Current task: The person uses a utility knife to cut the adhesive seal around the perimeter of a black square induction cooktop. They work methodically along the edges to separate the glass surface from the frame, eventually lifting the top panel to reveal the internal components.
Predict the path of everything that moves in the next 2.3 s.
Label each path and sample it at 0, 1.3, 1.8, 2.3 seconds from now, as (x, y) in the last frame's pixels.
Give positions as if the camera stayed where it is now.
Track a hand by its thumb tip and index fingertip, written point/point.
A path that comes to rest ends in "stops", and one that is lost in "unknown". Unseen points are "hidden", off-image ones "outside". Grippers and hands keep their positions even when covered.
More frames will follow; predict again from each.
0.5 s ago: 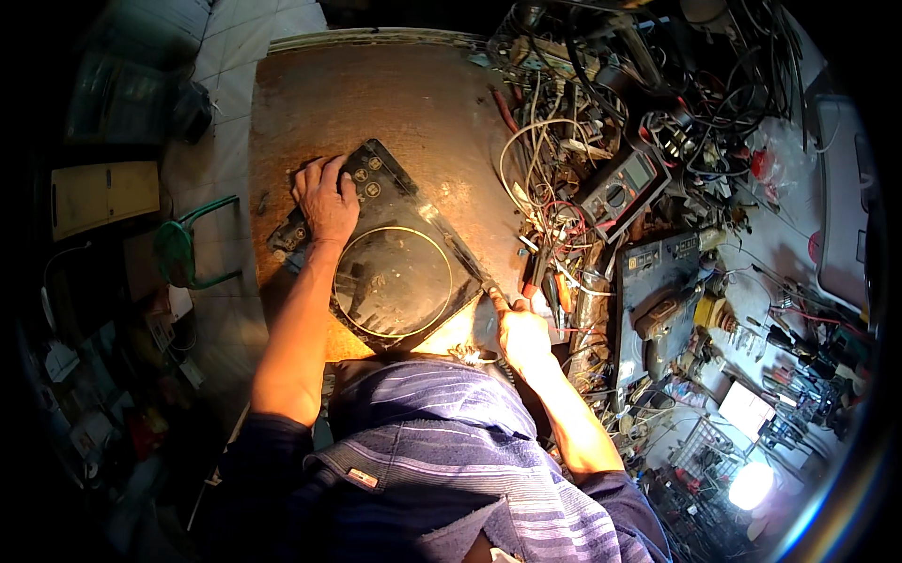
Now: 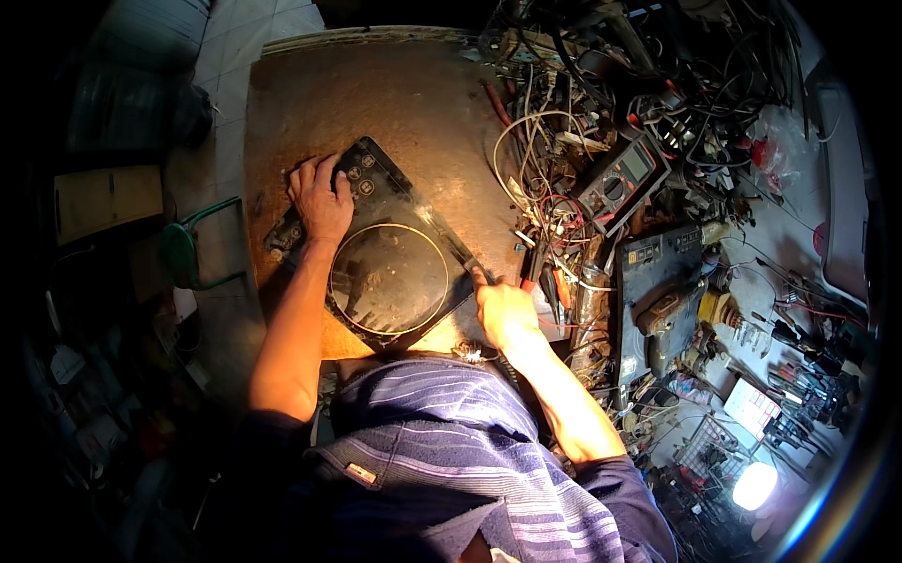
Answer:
utility knife: (475, 270) (452, 248) (458, 249) (449, 250)
right hand: (479, 282)/(481, 266) (468, 270)/(457, 246) (482, 277)/(460, 244) (452, 269)/(459, 266)

